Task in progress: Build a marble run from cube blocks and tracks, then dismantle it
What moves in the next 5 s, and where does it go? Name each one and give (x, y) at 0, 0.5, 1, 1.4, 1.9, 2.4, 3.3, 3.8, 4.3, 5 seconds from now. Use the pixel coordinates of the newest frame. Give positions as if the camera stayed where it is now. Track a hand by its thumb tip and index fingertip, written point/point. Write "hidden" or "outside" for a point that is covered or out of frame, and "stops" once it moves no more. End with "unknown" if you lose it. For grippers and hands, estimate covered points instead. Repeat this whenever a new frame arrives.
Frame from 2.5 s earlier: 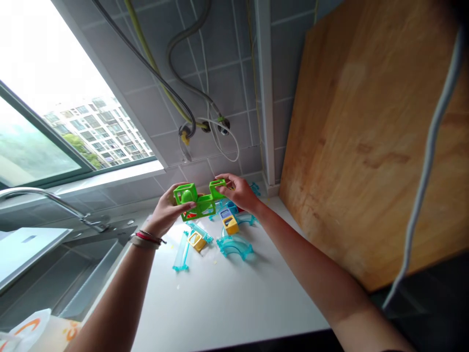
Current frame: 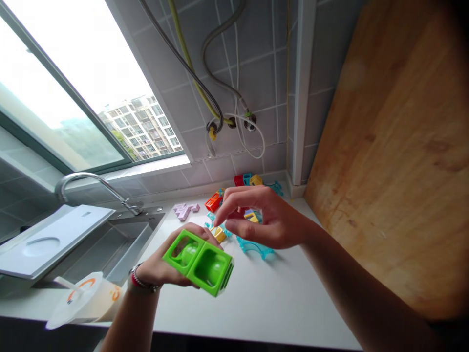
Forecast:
green multi-cube block assembly: (188, 254) (164, 269) (174, 254) (194, 252) (200, 252) (196, 237) (203, 240) (203, 242) (204, 239) (200, 234)
green cube block: (212, 269) (194, 262) (203, 248) (206, 239) (210, 242) (230, 212) (217, 225) (219, 228) (214, 229) (212, 219)
left hand: (192, 282)/(206, 236) (194, 276)/(177, 246) (200, 269)/(182, 234) (198, 255)/(195, 222) (214, 261)/(204, 225) (214, 242)/(195, 220) (215, 238)/(206, 219) (213, 241)/(205, 220) (215, 245)/(191, 207) (206, 230)/(206, 216)
right hand: (226, 228)/(221, 235) (220, 269)/(219, 271) (221, 275)/(231, 268) (213, 252)/(208, 223) (215, 243)/(221, 233) (217, 199)/(233, 203) (218, 231)/(209, 211) (222, 239)/(211, 219) (205, 236)/(203, 217) (207, 219)/(214, 219)

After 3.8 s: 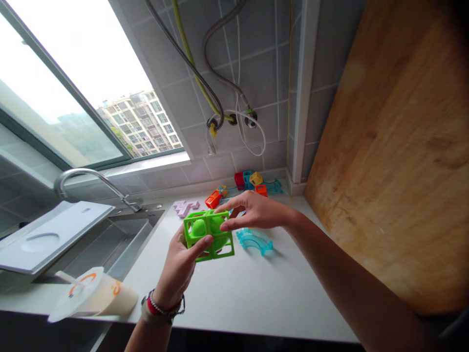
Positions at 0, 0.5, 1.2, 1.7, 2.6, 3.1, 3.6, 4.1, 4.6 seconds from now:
green multi-cube block assembly: (204, 238) (205, 234) (201, 230) (221, 243) (231, 269) (313, 249) (320, 256) stops
green cube block: (220, 224) (215, 225) (212, 215) (233, 237) (238, 253) (316, 234) (323, 241) stops
left hand: (214, 237)/(205, 217) (216, 240)/(192, 204) (207, 226)/(207, 212) (234, 251)/(220, 224) (218, 255)/(224, 257) (221, 258)/(227, 263) (224, 258)/(231, 264) (234, 259)/(236, 253) (235, 261)/(232, 249)
right hand: (223, 235)/(212, 216) (206, 232)/(204, 214) (208, 215)/(214, 216) (217, 249)/(209, 224) (245, 263)/(232, 239) (310, 228)/(316, 229) (296, 220)/(302, 208) (246, 234)/(244, 225) unknown

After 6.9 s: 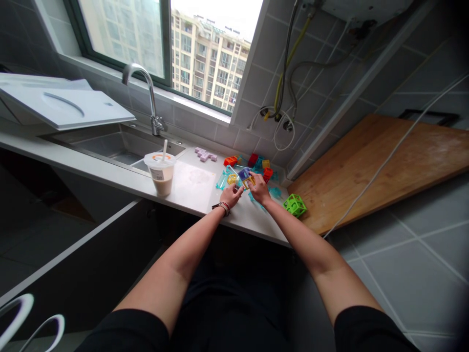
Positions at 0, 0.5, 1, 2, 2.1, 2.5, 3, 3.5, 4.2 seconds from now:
blue cube block: (244, 175) (255, 174) (258, 198) (250, 204) (251, 204) (249, 201) (248, 211) stops
yellow cube block: (249, 182) (258, 184) (260, 208) (255, 213) (255, 212) (258, 212) (266, 210) stops
right hand: (249, 180)/(249, 171) (260, 179)/(259, 177) (264, 204)/(264, 203) (258, 207)/(257, 210) (258, 207)/(257, 210) (264, 206)/(263, 207) (271, 205)/(266, 205) (273, 204)/(267, 203) (276, 204)/(268, 204)

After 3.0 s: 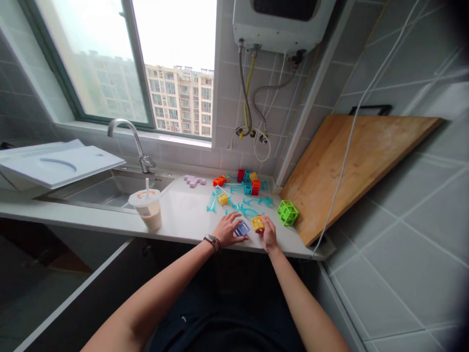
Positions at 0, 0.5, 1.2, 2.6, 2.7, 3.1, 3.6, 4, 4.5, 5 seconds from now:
yellow cube block: (258, 224) (257, 223) (260, 222) (257, 226) (257, 226) (257, 227) (258, 227) (256, 232) (253, 249) (245, 255)
yellow cube block: (223, 199) (223, 199) (224, 196) hidden hidden hidden (224, 198) (217, 238) (225, 267) (221, 257)
left hand: (247, 240)/(244, 224) (242, 234)/(242, 217) (228, 198)/(227, 193) (224, 204)/(224, 200) (224, 203)/(223, 199) unknown
right hand: (262, 218)/(258, 218) (263, 217)/(257, 216) (265, 216)/(258, 217) (264, 217)/(256, 219) (263, 217)/(256, 219) (263, 218)/(256, 219) (264, 218)/(257, 219) (266, 225)/(261, 223) (258, 243)/(256, 241) (251, 247)/(244, 246)

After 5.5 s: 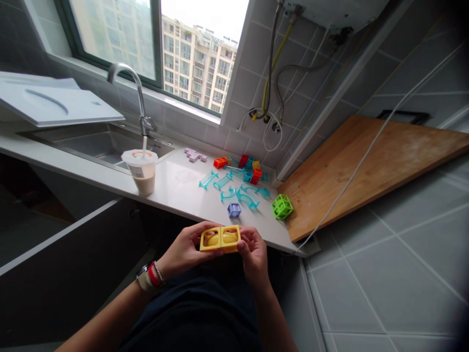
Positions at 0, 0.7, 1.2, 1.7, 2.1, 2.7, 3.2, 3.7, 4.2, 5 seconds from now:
yellow cube block: (231, 239) (236, 238) (232, 227) (225, 194) (215, 186) (217, 188) (216, 189) (216, 189) (217, 188) (209, 183)
yellow cube block: (211, 240) (219, 240) (224, 234) (218, 201) (209, 192) (210, 195) (210, 196) (210, 195) stops
yellow cube block: (256, 165) (256, 165) (256, 165) (256, 165) (256, 165) (256, 166) (256, 165) (268, 161) (272, 164) (274, 154)
left hand: (221, 254)/(223, 230) (227, 254)/(230, 239) (232, 242)/(232, 236) (226, 204)/(226, 197) (218, 193)/(214, 188) (218, 196)/(216, 190) (218, 196)/(216, 190) (219, 196)/(217, 191) (219, 195)/(217, 190) (214, 187)/(209, 182)
right hand: (240, 240)/(239, 235) (239, 240)/(238, 238) (234, 226)/(237, 224) (262, 184)/(256, 188) (264, 159)/(264, 161) (255, 169)/(257, 164) (256, 168)/(259, 166) (266, 161)/(268, 164) (271, 165)/(273, 165) (278, 154)/(273, 158)

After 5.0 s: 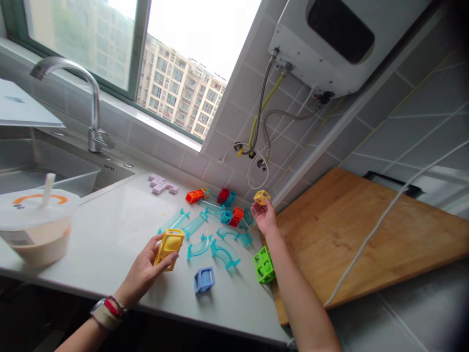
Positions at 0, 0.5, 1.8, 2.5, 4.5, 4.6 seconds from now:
yellow cube block: (172, 241) (152, 279) (192, 325) (183, 327) (152, 249) (153, 245)
yellow cube block: (166, 259) (146, 314) outside outside (155, 269) (156, 262)
yellow cube block: (262, 198) (213, 286) (215, 344) (215, 348) (169, 262) (170, 256)
left hand: (179, 253)/(174, 236) (146, 282)/(162, 279) outside/(206, 316) (196, 332)/(195, 300) (164, 252)/(152, 238) (164, 249)/(151, 235)
right hand: (266, 198)/(260, 201) (225, 286)/(213, 284) outside/(219, 322) outside/(232, 335) unknown

